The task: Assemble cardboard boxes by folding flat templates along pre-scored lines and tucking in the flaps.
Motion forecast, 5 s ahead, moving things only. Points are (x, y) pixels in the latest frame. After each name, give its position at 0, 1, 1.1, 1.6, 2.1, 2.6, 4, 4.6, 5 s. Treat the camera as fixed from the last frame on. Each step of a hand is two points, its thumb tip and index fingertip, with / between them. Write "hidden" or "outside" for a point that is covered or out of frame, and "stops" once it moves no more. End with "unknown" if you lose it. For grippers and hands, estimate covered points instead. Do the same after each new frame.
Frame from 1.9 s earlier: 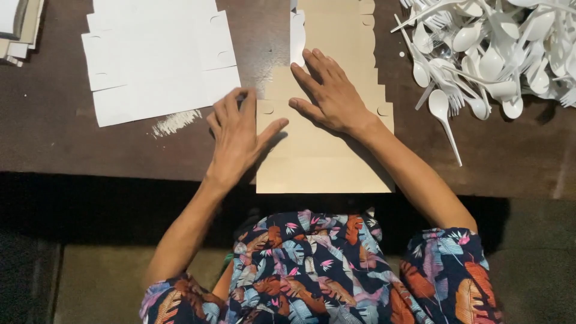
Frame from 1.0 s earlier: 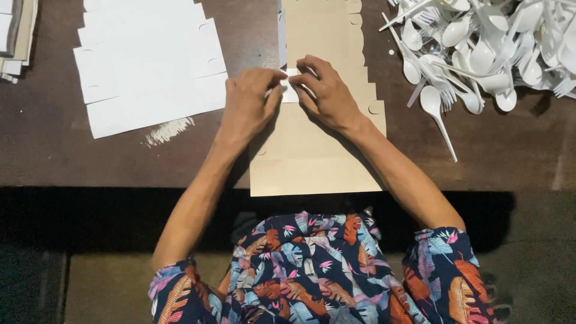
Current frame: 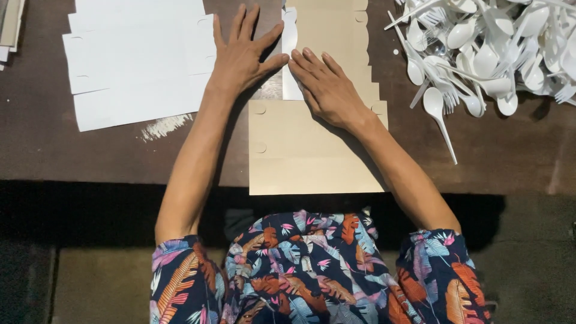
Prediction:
left hand: (289, 56)/(283, 23) (287, 89)/(291, 111) (290, 113)/(296, 110) (294, 118)/(289, 100) (291, 125)/(290, 86) (293, 93)/(293, 62) (293, 145)/(295, 129) (293, 134)/(289, 94) (287, 125)/(289, 97)
right hand: (305, 88)/(289, 60) (300, 85)/(288, 60) (302, 84)/(289, 62) (304, 125)/(294, 93) (303, 136)/(297, 101) (303, 113)/(300, 79) (308, 118)/(297, 106) (300, 144)/(296, 104) (301, 145)/(296, 105)

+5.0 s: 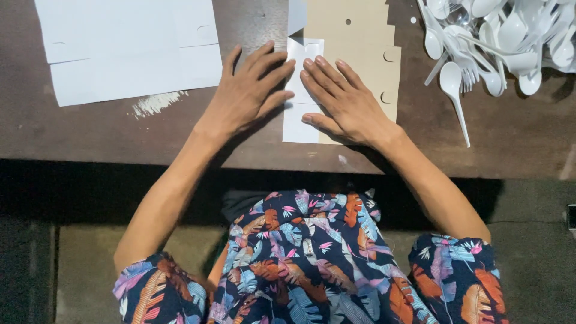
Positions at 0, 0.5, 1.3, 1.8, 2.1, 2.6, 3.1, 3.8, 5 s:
tan cardboard box template: (335, 45) (338, 39) (339, 56) (344, 60) (339, 60) (346, 53) (344, 61) (338, 67) (343, 70)
left hand: (291, 96)/(293, 64) (290, 159)/(294, 65) (383, 1)/outside outside outside outside outside (360, 44)/outside (360, 142)/(396, 59)
right hand: (305, 118)/(301, 73) (308, 119)/(303, 73) outside outside outside (366, 30)/outside outside (368, 61)/(383, 26) (387, 92)/(399, 55)

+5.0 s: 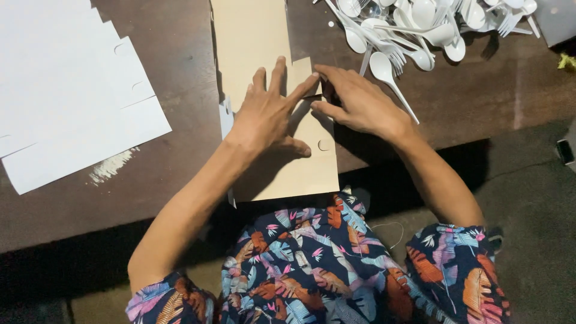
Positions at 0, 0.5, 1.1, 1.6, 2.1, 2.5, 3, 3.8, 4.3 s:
tan cardboard box template: (268, 95) (267, 94) (255, 93) (255, 76) (251, 78) (251, 76) (251, 77) (258, 77) (248, 64)
left hand: (308, 154)/(314, 71) (316, 108)/(303, 60) (276, 114)/(275, 74) (279, 97)/(268, 60) (277, 96)/(267, 59) (290, 110)/(269, 58) (288, 104)/(268, 60) (329, 159)/(305, 116) (280, 118)/(275, 102)
right hand: (313, 105)/(316, 67) (308, 73)/(311, 61) (301, 95)/(289, 84) (275, 83)/(280, 45) (288, 144)/(291, 100) (292, 111)/(287, 75) (289, 128)/(282, 93) (330, 164)/(317, 132) (291, 122)/(285, 99)

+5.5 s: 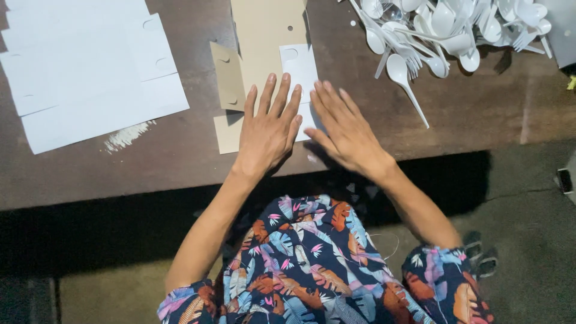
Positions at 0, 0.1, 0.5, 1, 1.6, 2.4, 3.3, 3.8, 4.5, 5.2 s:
tan cardboard box template: (275, 50) (275, 49) (273, 56) (281, 58) (282, 64) (279, 62) (284, 53) (287, 53) (287, 49) (285, 48)
left hand: (301, 117)/(301, 87) (301, 119)/(300, 89) (299, 118)/(299, 88) (266, 122)/(260, 102) (225, 108)/(208, 94) (257, 179)/(239, 133) (243, 82)/(244, 74) (333, 112)/(329, 91) (340, 109)/(335, 72) (335, 104)/(332, 68)
right hand: (304, 132)/(309, 92) (295, 109)/(303, 69) (304, 162)/(312, 119) (287, 122)/(312, 75) (338, 95)/(346, 75) (329, 131)/(327, 90) (331, 107)/(328, 96) (339, 89)/(330, 98) (343, 85)/(351, 72) (342, 86)/(345, 79)

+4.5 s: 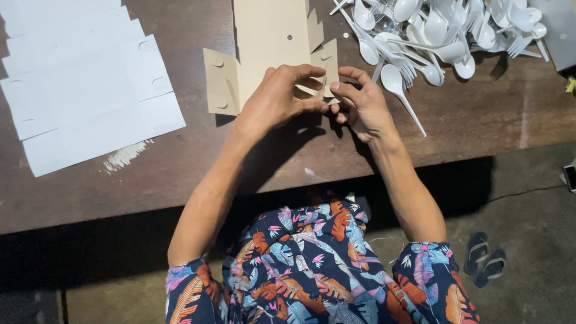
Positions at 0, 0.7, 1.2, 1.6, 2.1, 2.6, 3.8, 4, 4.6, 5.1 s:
tan cardboard box template: (275, 52) (273, 51) (268, 51) (265, 48) (267, 49) (263, 47) (246, 44) stops
left hand: (329, 109)/(323, 73) (324, 105)/(321, 69) (324, 110)/(319, 68) (317, 82)/(317, 72) (310, 80)/(317, 76) (314, 76)/(308, 56) (213, 90)/(214, 107) (214, 89)/(216, 109) (210, 88)/(212, 104) (218, 88)/(195, 86)
right hand: (333, 86)/(342, 72) (331, 87)/(335, 80) (332, 88)/(336, 79) (329, 86)/(334, 78) (326, 82)/(327, 78) (323, 71)/(326, 72) (212, 74)/(224, 88) (210, 75)/(223, 91) (215, 89)/(217, 84) (229, 87)/(217, 68)

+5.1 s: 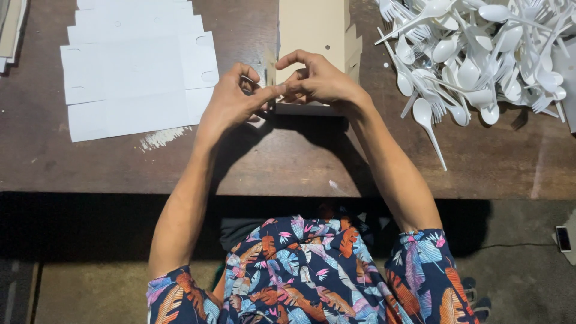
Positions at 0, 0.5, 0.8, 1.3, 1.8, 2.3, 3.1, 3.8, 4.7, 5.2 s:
tan cardboard box template: (311, 54) (314, 53) (314, 55) (316, 56) (313, 47) (316, 44) (324, 44) (324, 44) (323, 45) (321, 48)
left hand: (283, 88)/(259, 83) (277, 54)/(263, 61) (288, 21)/(268, 32) (293, 15)/(273, 21) (352, 24)/(340, 22) (356, 31)/(342, 37) (351, 70)/(352, 61) (352, 71)/(357, 58) (365, 67)/(354, 65) (367, 71)/(358, 67)
right hand: (286, 90)/(278, 71) (287, 91)/(286, 73) (362, 30)/(368, 30) (359, 28)/(358, 43) (357, 39)/(353, 56) (357, 55)/(365, 48) (362, 59)/(367, 44) (364, 61)/(367, 47) (365, 60)/(369, 46) (368, 57)/(371, 49)

